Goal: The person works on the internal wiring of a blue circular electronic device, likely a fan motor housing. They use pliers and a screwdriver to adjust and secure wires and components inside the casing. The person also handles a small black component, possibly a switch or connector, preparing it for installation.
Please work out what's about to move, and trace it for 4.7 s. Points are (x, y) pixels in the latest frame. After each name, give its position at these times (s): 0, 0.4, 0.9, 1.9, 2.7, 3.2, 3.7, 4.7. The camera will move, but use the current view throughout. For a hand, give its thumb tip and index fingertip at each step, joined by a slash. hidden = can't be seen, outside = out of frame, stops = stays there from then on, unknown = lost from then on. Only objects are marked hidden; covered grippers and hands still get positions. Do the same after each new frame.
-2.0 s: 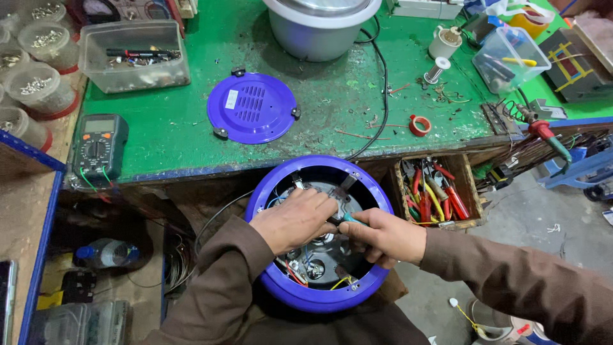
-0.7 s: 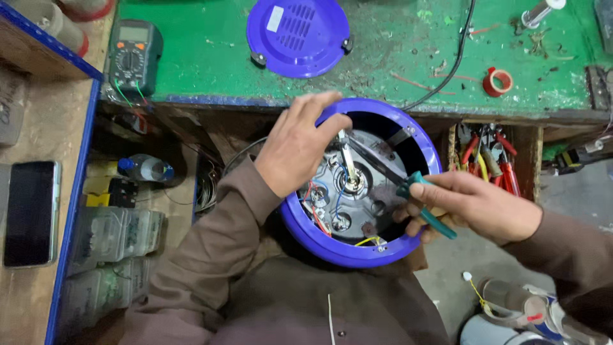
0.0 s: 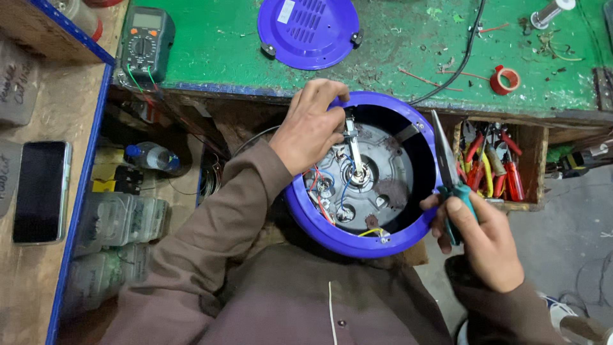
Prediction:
teal-handled long-nose pliers: (452, 187) (403, 190) (381, 181) (387, 175) (381, 177) stops
left hand: (342, 141)/(332, 128) (340, 133)/(332, 127) (340, 135)/(331, 128) (340, 137)/(328, 131) (336, 135)/(324, 129) (338, 135)/(326, 128) (344, 130)/(339, 125) (370, 191)/(367, 158)
right hand: (452, 200)/(431, 210) (411, 192)/(397, 216) (385, 189)/(380, 212) (387, 174)/(390, 202) (377, 180)/(386, 205) (379, 181)/(380, 203) (380, 180)/(383, 202) (379, 177)/(387, 199)

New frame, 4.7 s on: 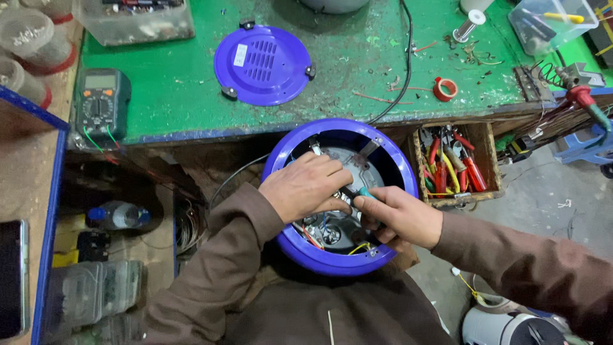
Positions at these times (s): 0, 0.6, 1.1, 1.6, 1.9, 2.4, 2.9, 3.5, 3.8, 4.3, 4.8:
blue round cooker housing: (339, 198) (342, 188) (351, 193) (349, 197) (344, 195) (339, 196) (340, 194) (340, 193) (344, 196) (341, 203) (339, 205)
teal-handled long-nose pliers: (358, 195) (373, 199) (413, 206) (374, 189) (364, 184) (354, 177) (343, 181) (436, 201) (491, 213) (454, 179) (426, 176)
left hand: (351, 212)/(342, 181) (316, 149)/(320, 123) (301, 170)/(303, 150) (301, 167)/(312, 158) (289, 167)/(303, 161) (303, 168)/(315, 157) (340, 191)/(325, 178) (301, 160)/(309, 153) (315, 167)/(316, 146) (324, 170)/(328, 151) (321, 168)/(328, 152)
right hand: (357, 197)/(368, 217) (379, 203)/(376, 230) (421, 217)/(395, 227) (374, 193)/(383, 220) (363, 188)/(376, 214) (354, 181)/(377, 203) (343, 189)/(369, 209) (444, 220)/(446, 221) (491, 222)/(485, 232) (449, 184)/(454, 191) (434, 178)/(445, 178)

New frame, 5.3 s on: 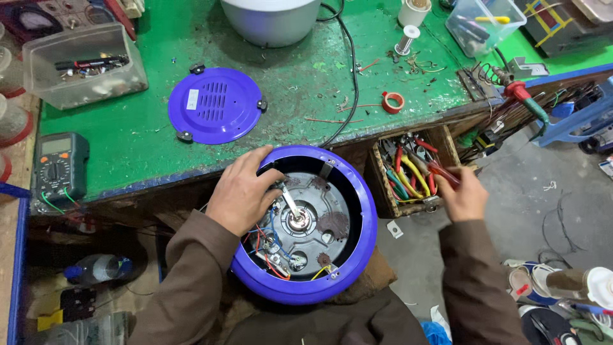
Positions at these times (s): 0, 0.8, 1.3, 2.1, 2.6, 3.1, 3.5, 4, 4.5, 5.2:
red-handled screwdriver: (443, 173) (368, 254) (354, 234) (352, 237) (347, 241) (342, 246) (341, 245) (345, 247) (343, 249) (340, 252)
left hand: (280, 191)/(281, 177) (271, 189)/(274, 178) (270, 185)/(272, 177) (273, 182)/(277, 176) (273, 183)/(279, 174) (278, 184)/(284, 177) (325, 230)/(319, 234) (324, 223)/(317, 233) (328, 227)/(318, 233) (322, 228)/(316, 233)
right hand: (435, 178)/(450, 171) (384, 277)/(378, 249) (364, 256)/(360, 228) (364, 258)/(359, 229) (356, 267)/(350, 234) (356, 270)/(342, 242) (355, 269)/(340, 244) (366, 287)/(360, 254) (370, 297)/(361, 256) (357, 285)/(356, 253)

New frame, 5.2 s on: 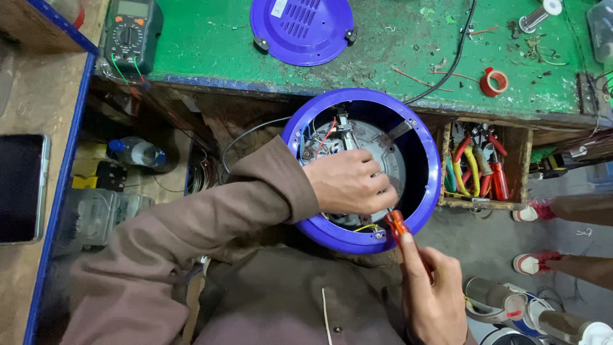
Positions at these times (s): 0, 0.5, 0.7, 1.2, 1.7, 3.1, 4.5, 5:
right hand: (403, 257)/(413, 228) (401, 269)/(414, 231) (386, 241)/(412, 281) (400, 270)/(412, 234) (391, 274)/(415, 229) (396, 260)/(407, 235) (393, 278)/(405, 242) (397, 278)/(397, 244)

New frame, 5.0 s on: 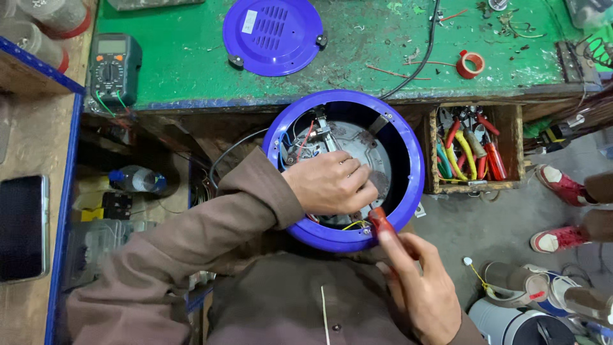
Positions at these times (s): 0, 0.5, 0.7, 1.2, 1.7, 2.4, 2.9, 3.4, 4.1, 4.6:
red-handled screwdriver: (377, 218) (383, 217) (382, 214) (407, 215) (443, 219) (500, 211) (501, 189) (454, 163) hidden hidden
small black switch component: hidden hidden hidden hidden hidden (341, 98) (320, 72) (348, 53) (353, 67) (361, 57)
left hand: (366, 183)/(357, 188) (334, 139)/(328, 148) (335, 138)/(328, 144) (340, 131)/(337, 137) (341, 139)/(330, 147) (335, 95)/(341, 87) (311, 73)/(311, 64) (349, 41)/(353, 40) (360, 55)/(365, 48) (364, 56)/(360, 48)
right hand: (394, 269)/(386, 235) (406, 262)/(385, 236) (391, 258)/(401, 224) (432, 253)/(412, 233) (472, 256)/(464, 238) (512, 247)/(518, 225) (513, 217)/(518, 197) (452, 178)/(456, 157) (403, 83)/(414, 54) (348, 72)/(357, 50)

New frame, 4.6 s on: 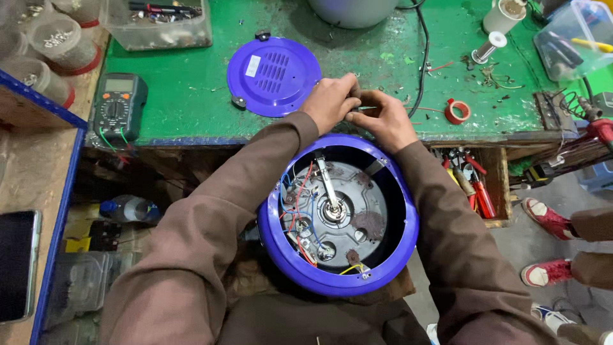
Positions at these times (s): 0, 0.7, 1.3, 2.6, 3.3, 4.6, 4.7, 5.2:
right hand: (343, 117)/(351, 97) (350, 116)/(356, 106) (359, 110)/(364, 93) (353, 112)/(359, 102) (352, 114)/(357, 106) stops

